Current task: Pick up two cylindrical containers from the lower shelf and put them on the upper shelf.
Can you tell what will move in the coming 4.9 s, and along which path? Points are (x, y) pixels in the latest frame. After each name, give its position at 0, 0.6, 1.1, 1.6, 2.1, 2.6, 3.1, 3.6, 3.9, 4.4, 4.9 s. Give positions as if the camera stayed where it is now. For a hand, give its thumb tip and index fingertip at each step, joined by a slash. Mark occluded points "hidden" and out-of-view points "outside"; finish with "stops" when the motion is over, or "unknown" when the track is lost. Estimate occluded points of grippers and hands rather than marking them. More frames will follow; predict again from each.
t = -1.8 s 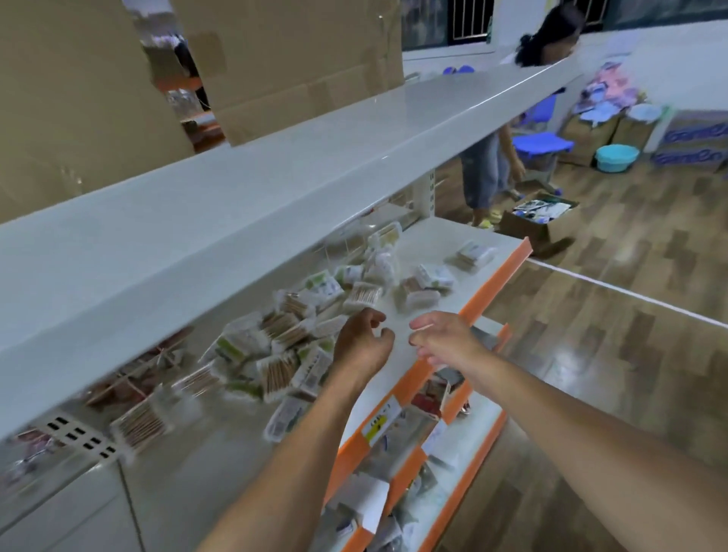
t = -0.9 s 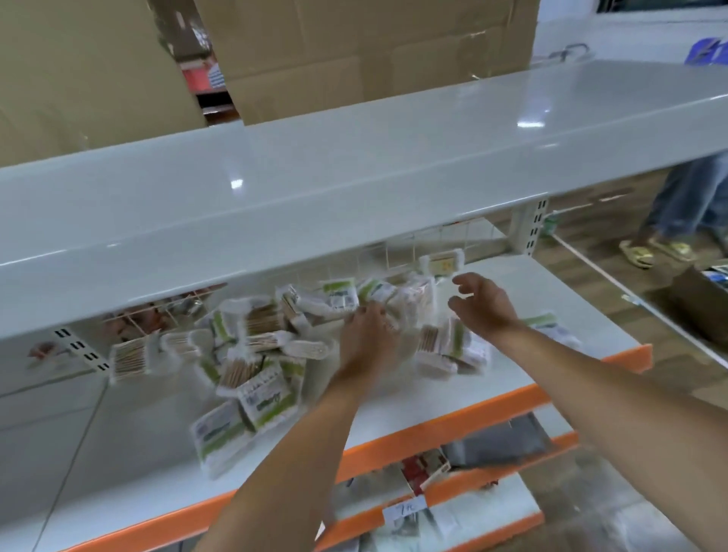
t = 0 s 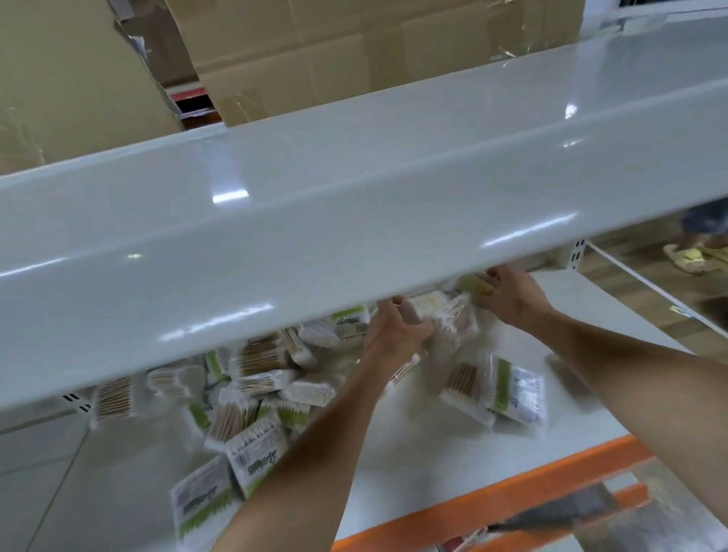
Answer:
heart-shaped cotton swab container: (425, 304) (407, 331) (373, 361) (350, 378) (330, 443) (198, 507) outside outside outside outside outside
heart-shaped cotton swab container: (475, 285) (473, 299) (449, 346) (422, 378) (392, 412) (267, 463) outside outside outside outside outside
left hand: (432, 321)/(409, 306) (403, 295)/(402, 312) (358, 333)/(365, 340) (351, 376)/(354, 370) (336, 416)/(342, 409) (202, 499)/(199, 490) outside outside outside outside outside
right hand: (475, 299)/(486, 276) (485, 290)/(470, 290) (441, 326)/(436, 330) (405, 360)/(406, 357) (367, 395)/(370, 387) (239, 462)/(252, 441) outside outside outside outside outside

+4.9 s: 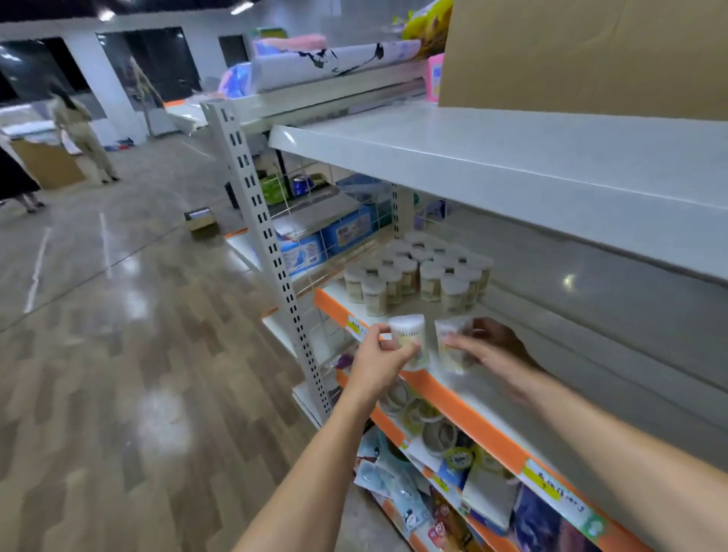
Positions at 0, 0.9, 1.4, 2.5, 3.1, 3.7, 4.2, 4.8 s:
heart-shaped cotton swab container: (409, 340) (411, 303) (411, 292) (413, 283) (417, 284) (415, 289) (415, 289) hidden
heart-shaped cotton swab container: (455, 343) (437, 310) (435, 303) (432, 297) (436, 301) (436, 301) (436, 301) hidden
left hand: (419, 340)/(398, 330) (412, 323)/(415, 298) (406, 311)/(416, 292) (405, 287)/(418, 280) (409, 292)/(420, 283) (484, 354)/(497, 346) outside outside
right hand: (442, 338)/(454, 336) (419, 325)/(450, 308) (415, 314)/(442, 308) (423, 315)/(437, 304) (414, 317)/(454, 307) (514, 373)/(528, 365) outside outside

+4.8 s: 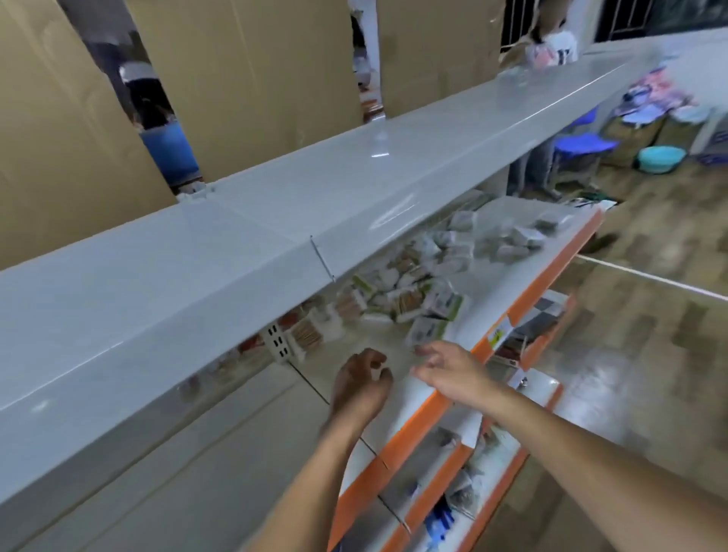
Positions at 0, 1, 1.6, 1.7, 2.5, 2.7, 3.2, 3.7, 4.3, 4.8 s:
heart-shaped cotton swab container: (347, 305) (347, 305) (347, 305) (347, 305) (370, 289) (380, 282) (384, 292) (394, 299) (377, 315) (383, 366)
heart-shaped cotton swab container: hidden (413, 258) (413, 258) (413, 258) (413, 248) (413, 251) (408, 268) (404, 277) (395, 286) (388, 322)
left hand: (386, 367)/(385, 356) (418, 311)/(412, 311) (361, 293)/(357, 316) (358, 289)/(349, 314) (374, 296)/(375, 292) (371, 267)/(375, 269) (371, 276)/(372, 278) (380, 283)/(386, 279) (380, 304)/(362, 307) (385, 354)/(361, 369)
right hand: (409, 368)/(411, 353) (442, 266)/(428, 259) (410, 272)/(394, 265) (411, 275)/(393, 263) (403, 235)/(401, 246) (404, 241)/(396, 249) (401, 259)/(393, 270) (396, 274)/(382, 277) (399, 298)/(372, 286) (393, 334)/(374, 326)

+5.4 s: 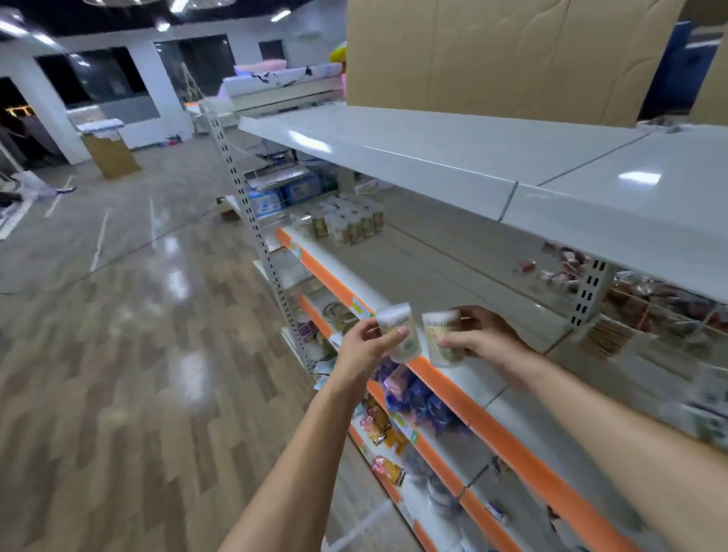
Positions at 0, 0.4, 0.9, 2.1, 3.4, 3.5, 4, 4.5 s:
heart-shaped cotton swab container: (399, 332) (344, 289) (299, 264) (309, 232) (315, 227) stops
heart-shaped cotton swab container: (444, 337) (379, 294) (336, 266) (324, 239) stops
left hand: (406, 333)/(399, 326) (347, 289)/(342, 283) (303, 261)/(296, 256) (306, 236)/(310, 221) (308, 238)/(315, 218) (307, 236)/(313, 218) (294, 252)/(307, 245) (314, 260)/(325, 259)
right hand: (438, 345)/(443, 319) (373, 298)/(383, 279) (330, 271)/(341, 254) (316, 246)/(331, 232) (316, 241)/(327, 232) (315, 241)/(326, 232) (318, 246)/(341, 238) (339, 264)/(344, 252)

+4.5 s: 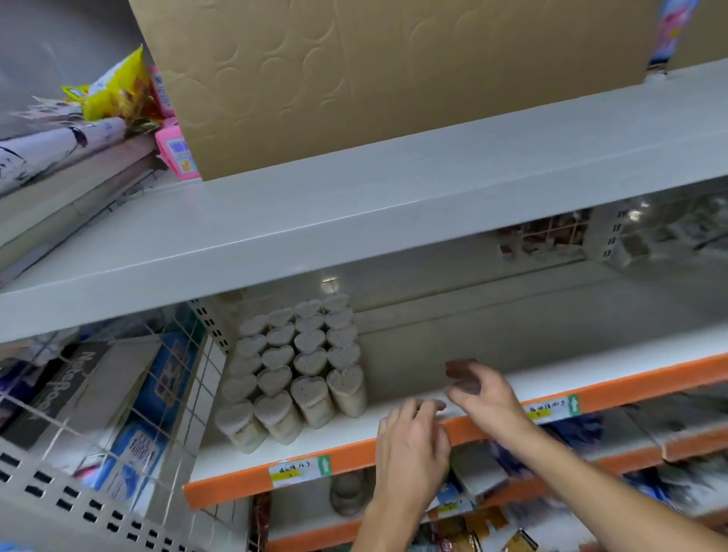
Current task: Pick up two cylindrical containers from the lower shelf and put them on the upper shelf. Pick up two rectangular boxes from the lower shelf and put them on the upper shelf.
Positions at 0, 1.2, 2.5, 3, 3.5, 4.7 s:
left hand: (443, 426)/(447, 405) outside outside outside outside outside
right hand: (448, 394)/(444, 372) outside outside outside outside outside

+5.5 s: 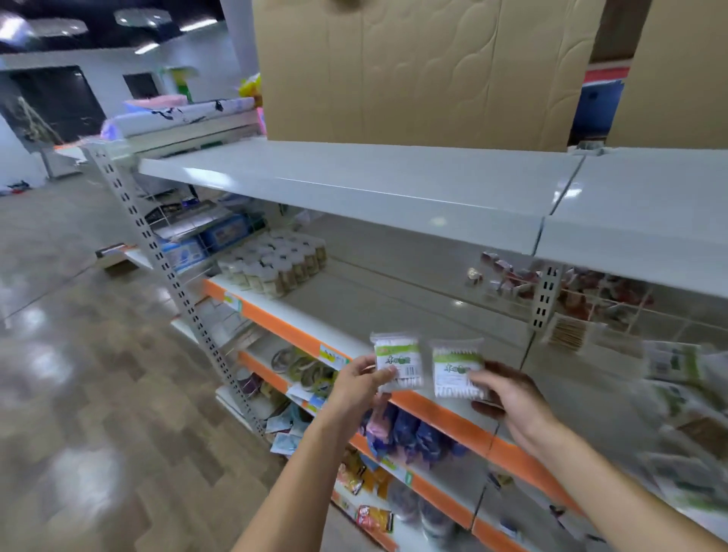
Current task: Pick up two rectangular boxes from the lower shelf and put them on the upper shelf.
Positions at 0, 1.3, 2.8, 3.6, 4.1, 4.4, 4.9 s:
green and white cotton swab pack: (398, 361) (294, 288) (340, 251) hidden hidden hidden (331, 242)
green and white cotton swab pack: (457, 370) (326, 289) (343, 259) (338, 253) (333, 262) stops
left hand: (395, 373)/(393, 366) (296, 295)/(294, 289) (347, 262)/(342, 251) (328, 272)/(329, 262) (331, 282)/(337, 273) (355, 287)/(364, 283) (417, 331)/(430, 329)
right hand: (465, 376)/(464, 368) (343, 301)/(340, 298) (362, 276)/(365, 268) (351, 268)/(360, 265) (356, 275)/(366, 273) (369, 289)/(374, 292) (425, 347)/(427, 353)

